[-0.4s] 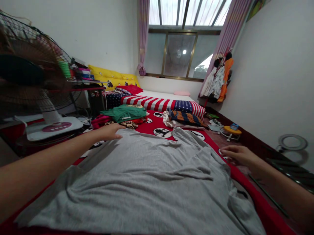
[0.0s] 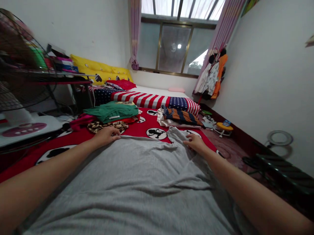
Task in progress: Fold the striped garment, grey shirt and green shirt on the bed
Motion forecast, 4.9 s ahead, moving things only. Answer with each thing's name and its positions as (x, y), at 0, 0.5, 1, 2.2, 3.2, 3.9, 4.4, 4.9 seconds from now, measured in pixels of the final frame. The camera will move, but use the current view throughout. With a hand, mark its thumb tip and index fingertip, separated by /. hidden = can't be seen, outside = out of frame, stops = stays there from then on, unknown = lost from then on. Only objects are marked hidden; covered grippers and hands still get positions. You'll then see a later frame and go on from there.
grey shirt: (142, 180) (138, 164) (141, 166) (134, 192) (139, 185) (143, 179) (144, 174) (143, 172)
left hand: (121, 136)/(120, 136) (108, 117)/(107, 114) (132, 168)/(131, 163) outside outside (156, 145)/(154, 137) stops
right hand: (184, 141)/(185, 138) (187, 123)/(188, 118) (193, 153)/(185, 144) outside (219, 190)/(227, 197) (212, 153)/(209, 153) (178, 132)/(179, 132) unknown

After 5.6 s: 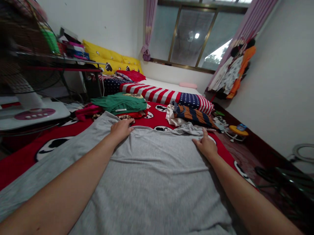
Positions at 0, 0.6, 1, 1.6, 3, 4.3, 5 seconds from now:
left hand: (133, 128)/(134, 120) (136, 113)/(138, 112) (147, 125)/(148, 119) (134, 137)/(136, 128) (96, 155)/(98, 154) (110, 123)/(108, 116) (93, 141)/(89, 137)
right hand: (193, 137)/(203, 128) (200, 130)/(199, 131) unknown

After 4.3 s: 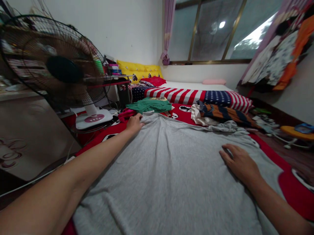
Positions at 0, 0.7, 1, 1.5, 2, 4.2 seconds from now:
left hand: (143, 123)/(141, 118) (134, 137)/(130, 134) (127, 143)/(124, 137) (148, 140)/(149, 134) (174, 155)/(178, 145) (107, 191)/(118, 178)
right hand: (221, 151)/(222, 147) (221, 151)/(221, 148) (221, 151)/(221, 147) (222, 151)/(222, 147) (230, 151)/(235, 146) (289, 212)/(268, 188)

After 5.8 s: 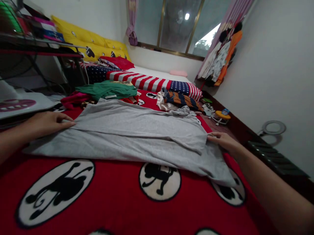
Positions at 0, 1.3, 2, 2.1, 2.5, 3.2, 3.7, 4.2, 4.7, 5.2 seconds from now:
grey shirt: (142, 134) (142, 134) (142, 136) (141, 135) (138, 131) (135, 132) (131, 133) (135, 135) stops
left hand: (78, 120)/(73, 120) (128, 163)/(134, 160) (133, 166)/(135, 173) (138, 170)/(138, 176) (175, 150)/(178, 151) (168, 157)/(185, 151) stops
right hand: (205, 138)/(204, 138) (222, 163)/(227, 174) (225, 168)/(227, 172) (224, 161)/(225, 164) (198, 134)/(196, 131) (185, 127)/(185, 120) (175, 124)/(174, 123) (203, 132)/(202, 132) (196, 132)/(195, 130) (183, 123)/(183, 118)

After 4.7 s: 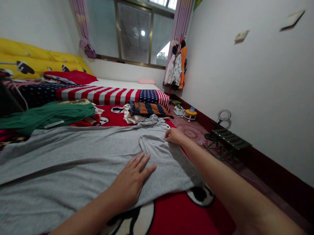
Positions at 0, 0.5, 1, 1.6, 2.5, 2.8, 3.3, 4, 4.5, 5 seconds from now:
grey shirt: (93, 166) (93, 166) (92, 166) (92, 169) (94, 169) (90, 175) (94, 168) (95, 165) (89, 173) (115, 169)
left hand: (138, 179)/(156, 167) (139, 180)/(156, 167) (140, 178)/(156, 166) (142, 176)/(155, 168) (154, 169)/(154, 165) (161, 190)/(163, 187) (143, 168)/(146, 153) (144, 168)/(146, 153) (144, 168)/(146, 153) (117, 156)/(125, 151)
right hand: (166, 139)/(166, 137) (152, 134)/(151, 128) (143, 138)/(143, 127) (179, 163)/(176, 154) (177, 141)/(175, 139) (191, 161)/(189, 161) (161, 133)/(160, 132) (154, 108)/(153, 108) (163, 141)/(161, 137) (158, 147)/(156, 140)

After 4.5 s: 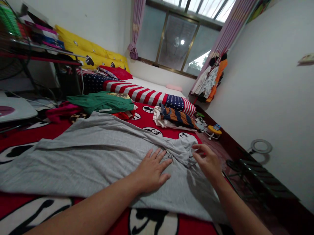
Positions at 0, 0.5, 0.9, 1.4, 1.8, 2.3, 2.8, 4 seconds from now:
grey shirt: (123, 160) (141, 165) (141, 161) (138, 164) (139, 165) (136, 164) (135, 164) (139, 168)
left hand: (171, 176)/(173, 161) (150, 155)/(155, 152) (107, 120)/(120, 117) (109, 129)/(107, 131) (84, 148)/(91, 141) (103, 119)/(117, 114) (96, 106)/(101, 106) (51, 146)/(61, 149)
right hand: (193, 155)/(191, 150) (185, 160)/(183, 151) (185, 158)/(184, 150) (183, 159)/(183, 152) (184, 159)/(183, 153) (189, 160)/(184, 151) (192, 153)/(191, 150) unknown

